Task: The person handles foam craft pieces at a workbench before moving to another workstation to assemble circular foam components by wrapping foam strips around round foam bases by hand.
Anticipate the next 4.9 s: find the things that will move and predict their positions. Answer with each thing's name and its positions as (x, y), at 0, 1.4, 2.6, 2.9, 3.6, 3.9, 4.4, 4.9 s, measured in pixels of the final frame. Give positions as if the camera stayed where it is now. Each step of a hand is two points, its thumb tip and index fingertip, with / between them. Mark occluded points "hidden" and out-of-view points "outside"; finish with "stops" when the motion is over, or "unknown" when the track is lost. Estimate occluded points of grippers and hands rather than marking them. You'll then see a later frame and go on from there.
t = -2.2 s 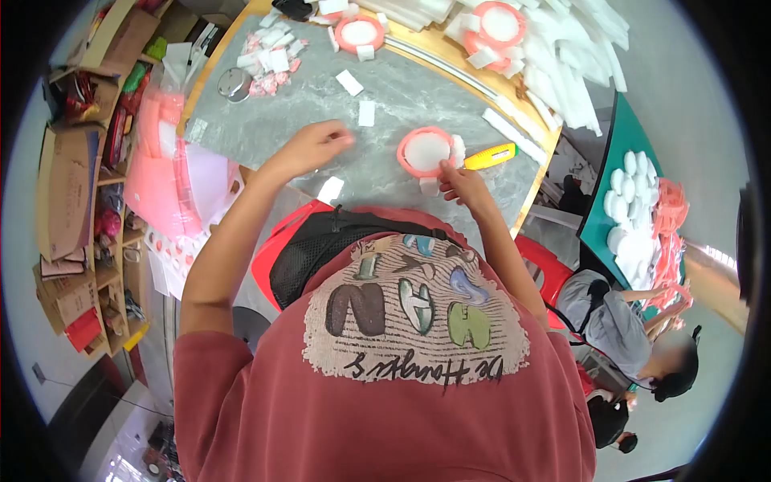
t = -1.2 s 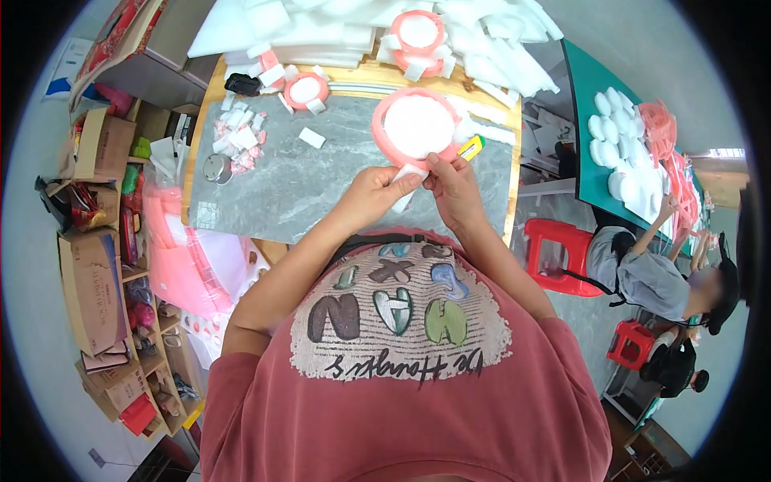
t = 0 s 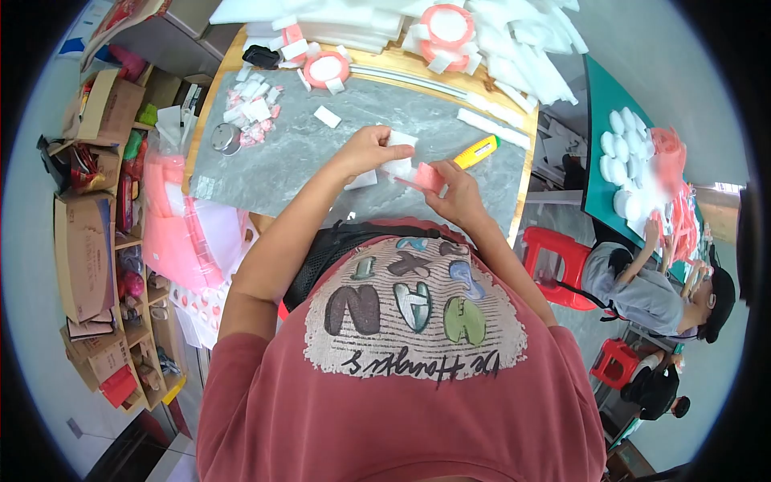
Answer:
white foam disc: hidden (454, 174) (407, 113) (444, 143) (462, 132) (462, 139) (520, 140) (547, 125)
pink foam strip: (426, 178) (440, 202) (414, 179) (423, 205) (367, 207) (350, 203) (289, 189) (349, 161)
left hand: (410, 157)/(402, 155) (315, 94)/(321, 98) (392, 131)/(393, 119) (423, 154)/(427, 136) (419, 154)/(418, 152) (413, 162)/(410, 160) (355, 124)/(356, 130) (380, 118)/(372, 116)
right hand: (430, 192)/(430, 169) (458, 178)/(466, 153) (491, 153)/(489, 147) (449, 162)/(458, 128) (486, 123)/(475, 122) (485, 130)/(471, 126) (536, 132)/(521, 125) (560, 143)/(542, 127)

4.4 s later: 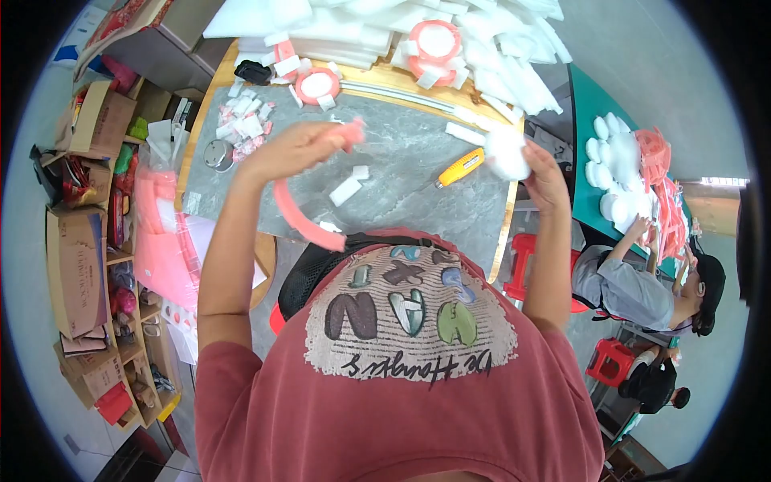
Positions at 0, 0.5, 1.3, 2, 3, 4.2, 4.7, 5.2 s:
white foam disc: (507, 153) (533, 138) (416, 184) (403, 171) stops
pink foam strip: (288, 207) (343, 178) (320, 164) (353, 161) stops
white foam disc: (435, 41) (435, 41) (435, 41) (435, 41) (425, 50) (587, 91) (593, 106) (585, 126)
pink foam strip: (434, 59) (434, 59) (434, 59) (434, 59) (415, 66) (566, 104) (572, 119) (566, 137)
small white foam block: hidden hidden hidden hidden hidden (609, 95) (614, 110) (600, 123)
left hand: (351, 144)/(351, 149) (371, 135)/(363, 132) (326, 128)/(326, 124) (329, 171)/(329, 163) (299, 182)/(290, 168) (621, 332)/(626, 314) (608, 350)/(607, 334) (622, 350)/(617, 336)
right hand: (522, 145)/(508, 138) (546, 155)/(529, 140) (432, 181)/(427, 181) (440, 176)/(438, 170) (443, 48)/(445, 31) (591, 110)/(602, 97) (596, 124)/(606, 111) (588, 141)/(596, 124)

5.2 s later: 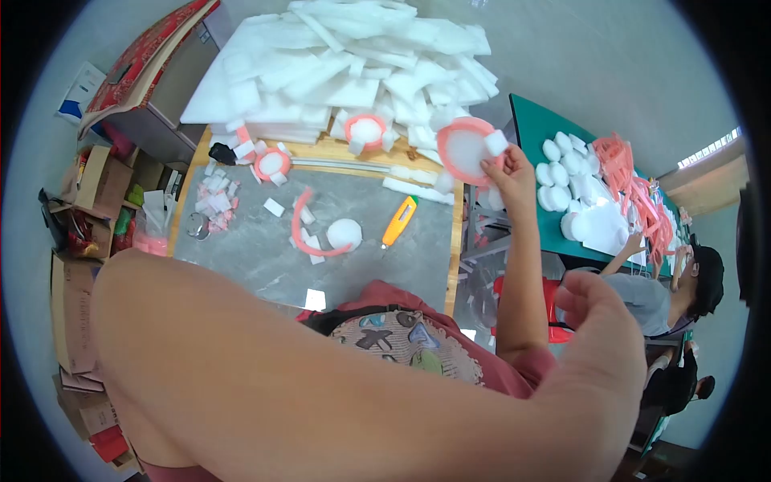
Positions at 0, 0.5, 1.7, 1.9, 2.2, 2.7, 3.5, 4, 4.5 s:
white foam disc: (467, 151) (407, 225) (315, 261) (309, 257) (324, 235) (356, 211) (336, 217) (408, 196) (331, 186)
pink foam strip: (451, 167) (399, 245) (316, 241) (311, 238) (326, 219) (346, 234) (326, 243) (397, 217) (316, 211)
small white foam block: (495, 142) (431, 225) (353, 243) (351, 242) (367, 236) (398, 217) (381, 212) (457, 193) (373, 205)
left hand: (459, 352)/(455, 338) (386, 251)/(379, 222) (287, 256)/(305, 241) (270, 240)/(293, 232) (264, 214)/(284, 203) (314, 225)/(308, 203) (299, 244)/(317, 224) (282, 248)/(296, 234) (329, 230)/(343, 225)
right hand: (484, 164)/(493, 145) (420, 240)/(426, 216) (334, 258)/(323, 237) (331, 255)/(320, 232) (345, 240)/(344, 214) (371, 216)/(382, 204) (350, 216)/(355, 210) (420, 196)/(421, 190) (345, 198)/(351, 188)

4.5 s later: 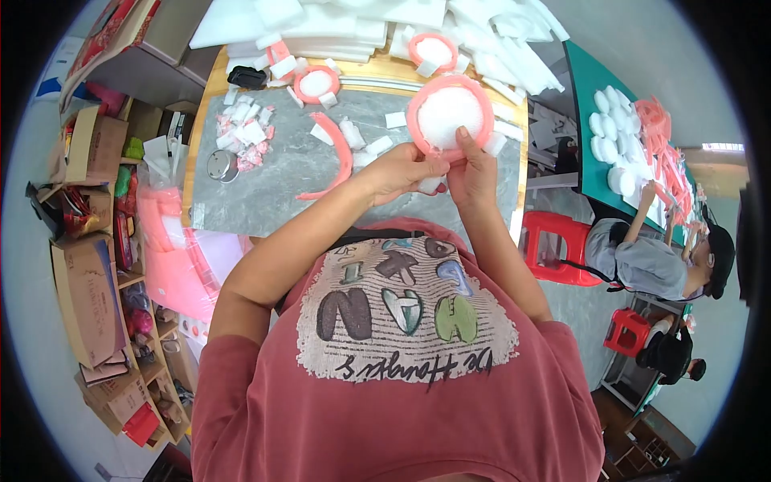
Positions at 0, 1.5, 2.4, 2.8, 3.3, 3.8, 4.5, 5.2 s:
white foam disc: (451, 116) hidden (430, 132) hidden hidden hidden hidden hidden
pink foam strip: (424, 143) (446, 151) (452, 135) (404, 151) (413, 156) (409, 159) (413, 164) (406, 162)
small white foam block: (495, 143) hidden (438, 176) (414, 123) (435, 125) (430, 132) (433, 125) (437, 130)
left hand: (446, 168)/(452, 162) (421, 149)/(435, 130) (413, 179)/(435, 146) (416, 158)/(402, 138) (421, 170)/(412, 146) (410, 172)/(406, 146) (412, 170)/(411, 150) (404, 172)/(412, 149)
right hand: (463, 131)/(462, 119) (425, 161)/(430, 138) (449, 137)/(433, 132) (428, 152)/(439, 136) (437, 141)/(435, 147) (424, 143)/(432, 148) (433, 131)/(420, 139) (445, 132)/(423, 134)

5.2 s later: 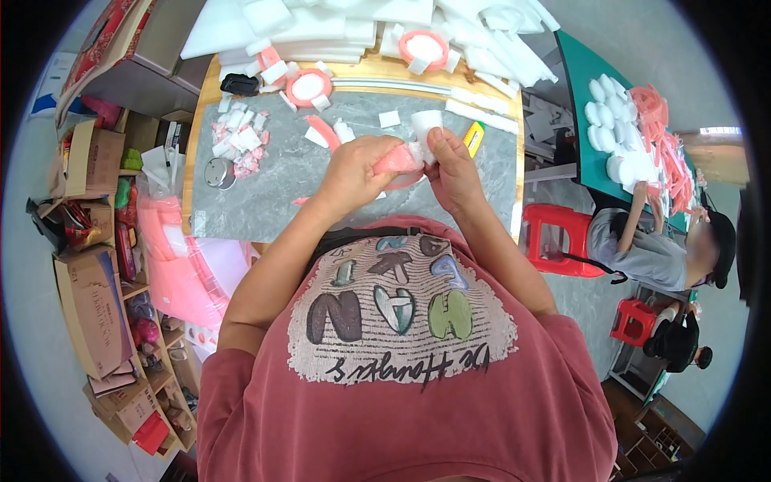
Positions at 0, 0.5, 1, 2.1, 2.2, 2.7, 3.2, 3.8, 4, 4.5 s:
white foam disc: hidden (359, 164) (371, 168) (392, 133) (401, 131) (410, 128) (402, 102) (399, 113) (407, 113) (413, 157)
pink foam strip: (398, 160) (364, 192) (382, 200) (398, 163) (403, 159) (408, 158) (395, 126) (394, 151) (397, 162) (393, 189)
small white foam block: (426, 127) (544, 107) (420, 157) (393, 196) stops
left hand: (396, 171)/(403, 148) (363, 154)/(366, 137) (357, 156)/(357, 137) (375, 132)/(365, 121) (385, 134)/(371, 122) (391, 141)/(381, 133) (379, 123)/(366, 111) (379, 123)/(382, 117) (384, 134)/(384, 127) (386, 148)/(383, 142)
right hand: (435, 129)/(413, 132) (549, 110)/(530, 113) (417, 162)/(419, 147) (397, 136)/(405, 117) (401, 131)/(414, 116) (411, 130)/(434, 113) (414, 148)/(431, 125) (411, 151)/(434, 130) (415, 143)/(440, 111) (419, 129)/(438, 110)

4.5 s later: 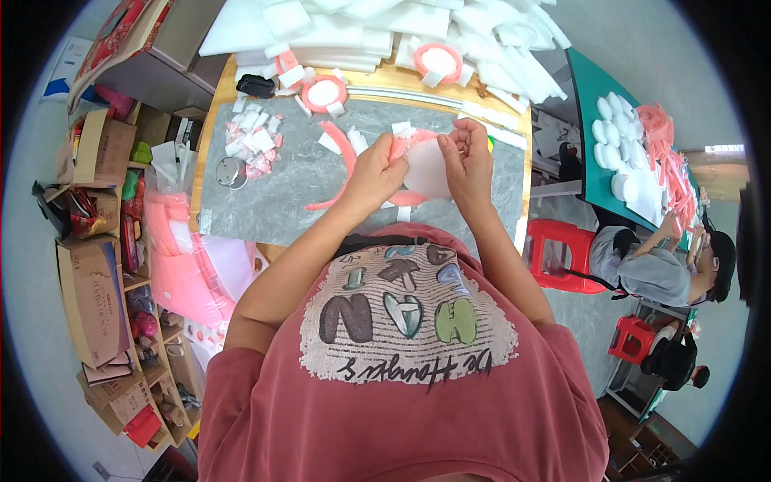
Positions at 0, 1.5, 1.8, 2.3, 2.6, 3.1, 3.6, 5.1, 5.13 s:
pink foam strip: (406, 199) (370, 174) (379, 202) (399, 215) (405, 218) (393, 170) (351, 163) (357, 142) (357, 142)
pink-rimmed foam disc with white tabs: (438, 61) (438, 61) (438, 61) (438, 61) (438, 61) (438, 61) (438, 61) (417, 94) (417, 100)
left hand: (401, 159)/(398, 153) (345, 124)/(334, 123) (368, 135)/(359, 132) (388, 157)/(375, 159) (377, 163)/(368, 163) (324, 118)/(320, 110) (302, 175)/(299, 177) (343, 157)/(326, 112) (349, 155)/(330, 111)
right hand: (434, 142)/(453, 124) (425, 161)/(425, 149) (431, 133)/(426, 121) (416, 162)/(420, 164) (440, 168)/(441, 167) (460, 115)/(450, 123) (443, 149)/(436, 147) (424, 125)/(427, 111) (424, 133)/(426, 118)

